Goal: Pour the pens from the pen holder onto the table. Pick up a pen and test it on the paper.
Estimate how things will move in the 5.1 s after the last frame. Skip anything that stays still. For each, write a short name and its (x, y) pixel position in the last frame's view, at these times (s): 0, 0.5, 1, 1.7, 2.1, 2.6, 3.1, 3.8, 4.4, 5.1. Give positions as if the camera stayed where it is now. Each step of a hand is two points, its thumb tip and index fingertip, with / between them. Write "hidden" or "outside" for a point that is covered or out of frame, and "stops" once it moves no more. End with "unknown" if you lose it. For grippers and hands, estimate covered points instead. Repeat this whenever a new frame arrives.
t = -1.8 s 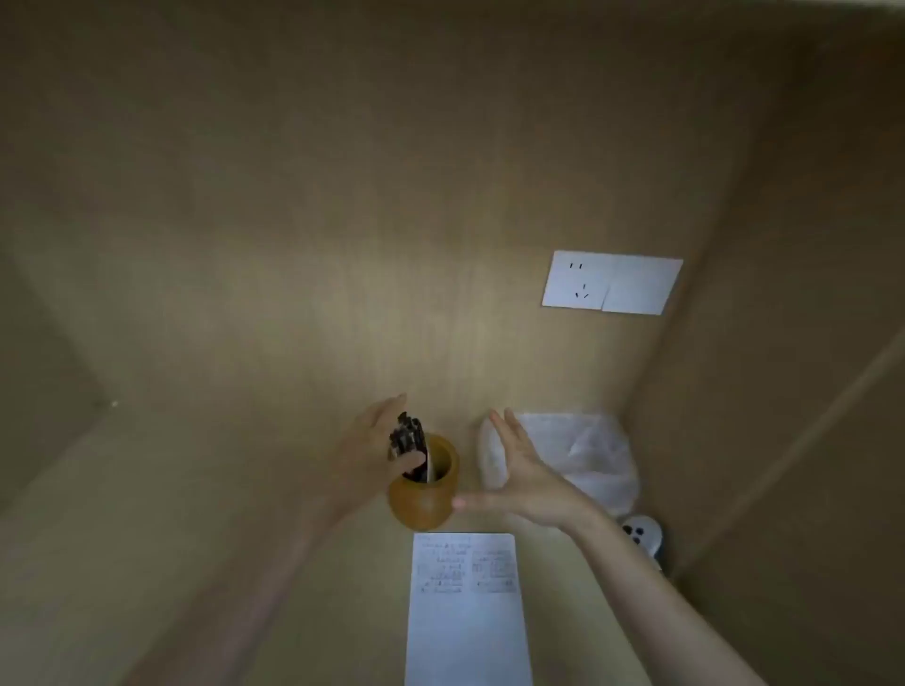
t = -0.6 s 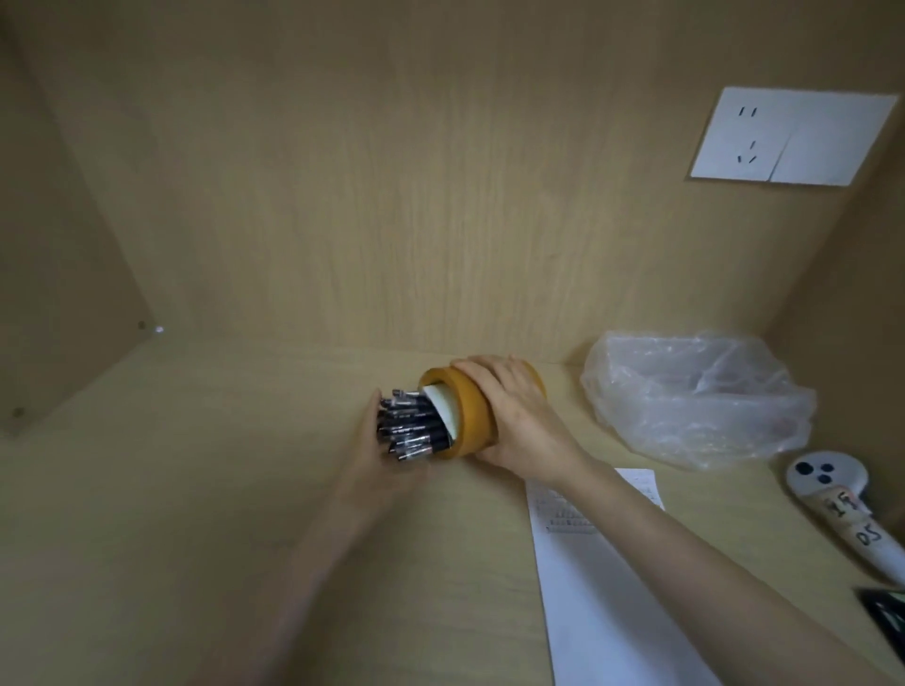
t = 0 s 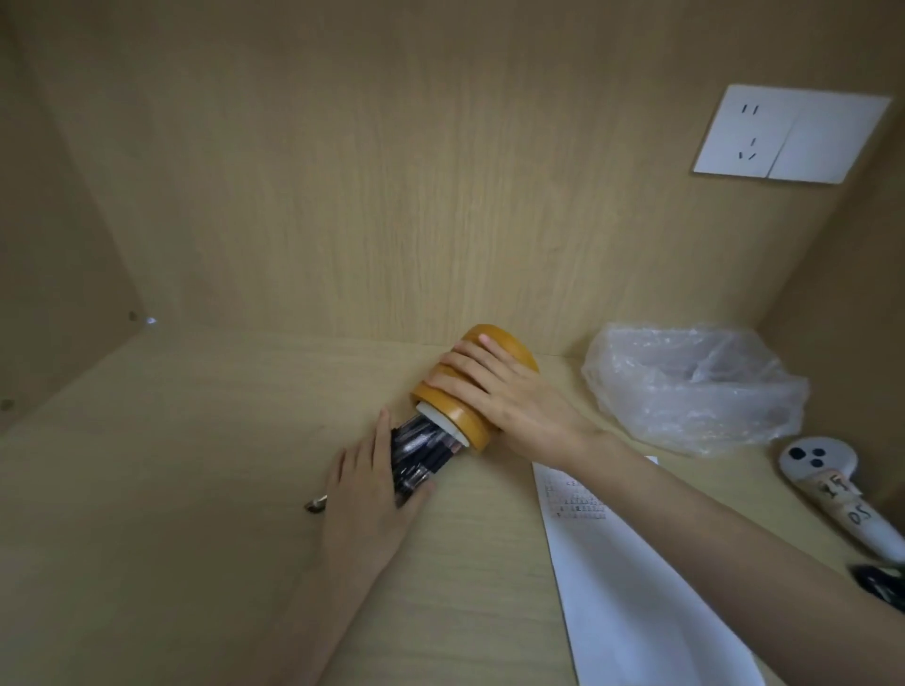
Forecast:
orange pen holder: (477, 386) (529, 335) (486, 355) (540, 363) (547, 374) stops
bunch of pens: (417, 455) (417, 444) (386, 455) (359, 458) (358, 460) (356, 470) stops
red gel pen with black grip: hidden (448, 448) (451, 445) (444, 445) (451, 452) (514, 443) (576, 443) (675, 446) (653, 477) (624, 491)
left hand: (437, 474)/(384, 404) (416, 483)/(369, 434) (450, 465)/(430, 413) (441, 459)/(428, 431) (441, 484)/(429, 469) (499, 456)/(490, 446) (552, 459)/(548, 456) (559, 508)/(550, 489) (585, 546)/(557, 487) (587, 549)/(559, 493)
right hand: (480, 405)/(429, 369) (542, 362)/(489, 314) (495, 368)/(453, 333) (512, 384)/(564, 323) (517, 385)/(574, 339) (522, 448)/(513, 429) (570, 442)/(560, 456) (664, 428)/(677, 461) (587, 444)/(594, 482) (575, 481)/(591, 516)

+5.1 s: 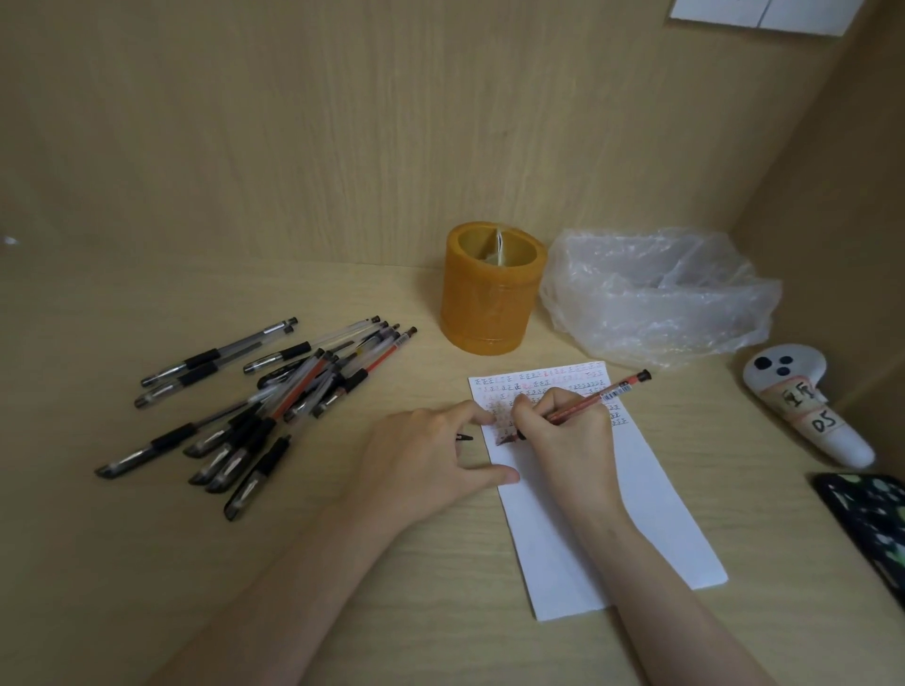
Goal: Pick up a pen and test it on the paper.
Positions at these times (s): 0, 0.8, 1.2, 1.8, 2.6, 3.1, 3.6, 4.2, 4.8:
red gel pen with black grip: (573, 409) (572, 408) (573, 409) (575, 408) (572, 410) (578, 408) (612, 406) (579, 397) (573, 407)
left hand: (528, 475)/(500, 417) (529, 472)/(501, 415) (528, 471)/(499, 415) (528, 471)/(500, 415) (528, 471)/(498, 415) (527, 472)/(500, 415) (529, 472)/(502, 409) (515, 460)/(498, 389) (520, 470)/(502, 387)
right hand: (518, 402)/(533, 439) (519, 403)/(527, 432) (520, 412)/(536, 436) (522, 407)/(536, 437) (519, 408)/(534, 439) (521, 412)/(540, 435) (543, 380)/(567, 419) (517, 383)/(542, 419) (522, 402)/(541, 425)

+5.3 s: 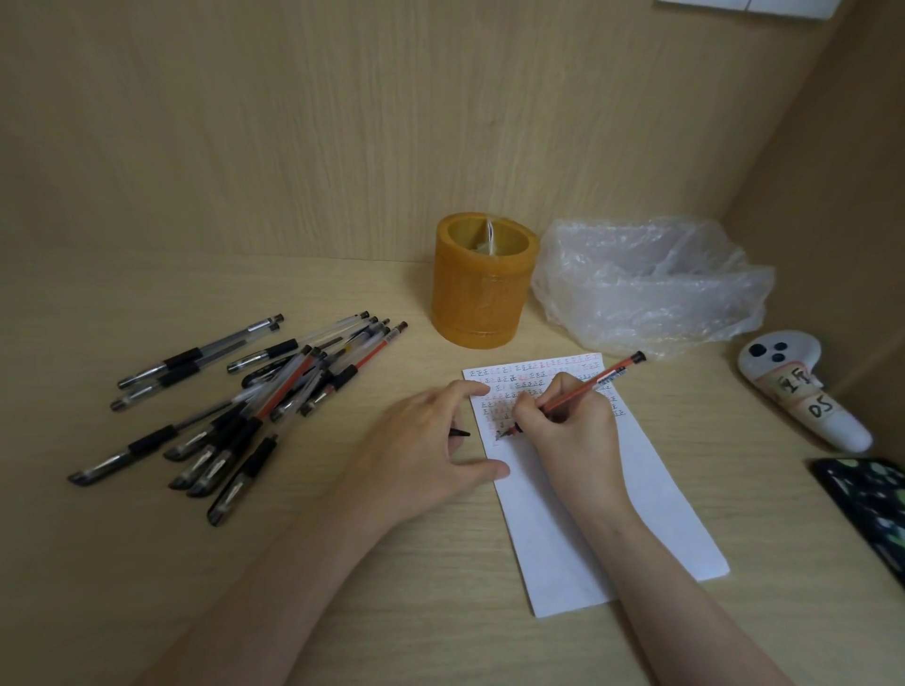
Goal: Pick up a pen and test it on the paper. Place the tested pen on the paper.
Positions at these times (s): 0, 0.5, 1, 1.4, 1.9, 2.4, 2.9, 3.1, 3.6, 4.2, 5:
red gel pen with black grip: (573, 395) (605, 384) (574, 399) (570, 399) (571, 399) (614, 385) (587, 384) (576, 388) (549, 375) (543, 384) (515, 351)
left hand: (515, 465)/(498, 381) (470, 392)/(488, 340) (504, 448)/(490, 357) (507, 449)/(492, 360) (507, 450)/(494, 361) (473, 401)/(482, 334) (481, 418)/(474, 318) (479, 422)/(478, 317) (490, 400)/(491, 382) (479, 403)/(495, 390) (423, 371)/(432, 335)
right hand: (522, 396)/(541, 417) (553, 346)/(553, 377) (521, 389)/(541, 415) (516, 393)/(535, 420) (513, 396)/(531, 420) (565, 344)/(564, 377) (544, 358)/(556, 389) (530, 365)/(552, 396) (534, 362)/(515, 375) (518, 377)/(512, 387) (536, 369)/(527, 359)

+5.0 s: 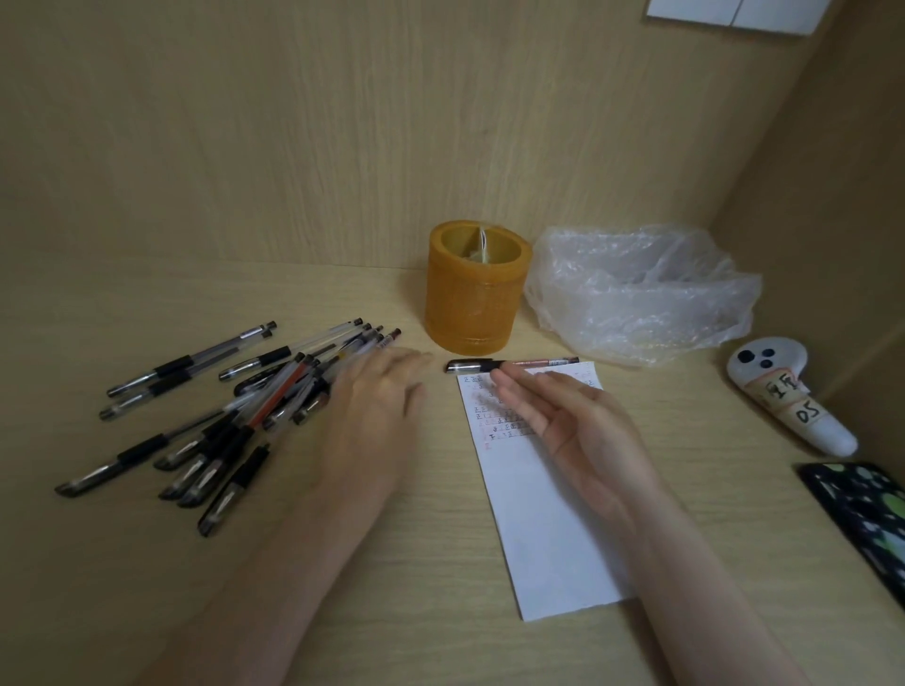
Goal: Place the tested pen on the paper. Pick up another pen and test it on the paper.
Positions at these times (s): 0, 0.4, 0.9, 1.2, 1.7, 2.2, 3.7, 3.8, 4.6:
red gel pen with black grip: (362, 362) (374, 358) (517, 396) (530, 390) (526, 390) (566, 371) (564, 394) stops
left hand: (416, 379)/(425, 342) (353, 384)/(367, 346) (490, 412)/(503, 379) (488, 413)/(496, 392) (502, 410)/(499, 405) (519, 464)/(487, 406) stops
right hand: (529, 377)/(519, 366) (534, 375)/(510, 361) (524, 369)/(492, 363) (538, 360)/(515, 376) (526, 371)/(516, 380) (575, 347)/(540, 357) (511, 395)/(525, 432) stops

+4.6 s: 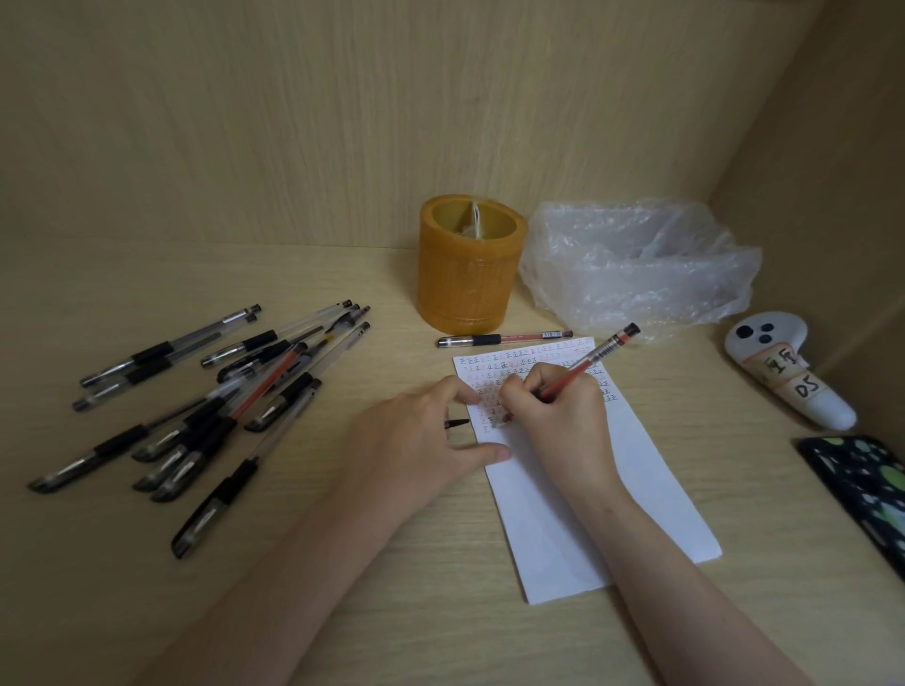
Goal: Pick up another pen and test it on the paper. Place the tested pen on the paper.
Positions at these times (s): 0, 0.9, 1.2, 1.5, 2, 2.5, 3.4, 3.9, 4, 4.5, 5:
red gel pen with black grip: (571, 373) (569, 375) (569, 372) (569, 372) (601, 365) (560, 374) (524, 366) (515, 357) (524, 353) (514, 351) (514, 351)
clear gel pen with black grip: (308, 376) (308, 376) (308, 376) (308, 376) (308, 376) (308, 376) (308, 376) (308, 376) (308, 376) (305, 376) (394, 360)
left hand: (521, 444)/(488, 389) (519, 444)/(487, 389) (519, 443)/(486, 389) (519, 442)/(487, 388) (491, 403)/(476, 340) (487, 418)/(490, 338) (475, 391)/(486, 384) (471, 380)/(457, 324) (447, 370)/(447, 332) (348, 370)/(360, 339) (398, 362)/(413, 348)
right hand: (511, 380)/(525, 415) (508, 381)/(518, 416) (507, 384)/(518, 414) (510, 385)/(525, 415) (557, 324)/(528, 346) (511, 345)/(543, 389) (508, 352)/(496, 369) (519, 357)/(503, 365) (527, 349)/(505, 360) (540, 350)/(505, 352) (519, 361)/(496, 354)

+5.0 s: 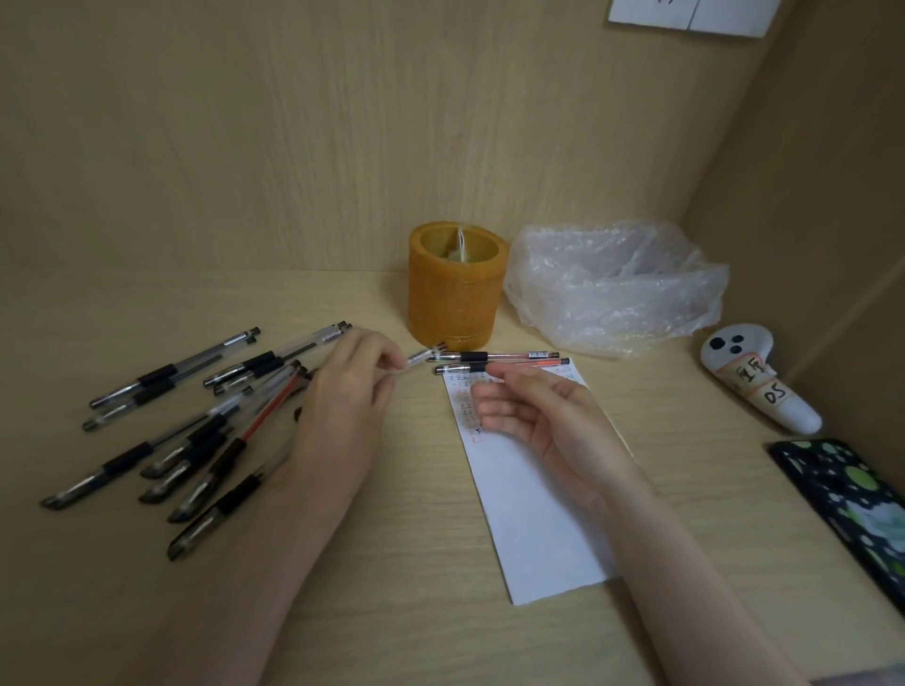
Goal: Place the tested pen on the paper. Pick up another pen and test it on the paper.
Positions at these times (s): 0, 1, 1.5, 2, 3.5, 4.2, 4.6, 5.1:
clear gel pen with black grip: (385, 376) (497, 378) (533, 384) (582, 384) (556, 385) stops
left hand: (390, 378)/(403, 364) (470, 392)/(475, 389) (504, 428)/(479, 385) (503, 455)/(475, 413) stops
right hand: (502, 374)/(481, 369) (521, 356)/(508, 358) (530, 363)/(511, 335) (522, 363)/(540, 377) (501, 392)/(508, 426) (501, 395)/(506, 429) (496, 399)/(503, 430) (503, 399)/(520, 426)

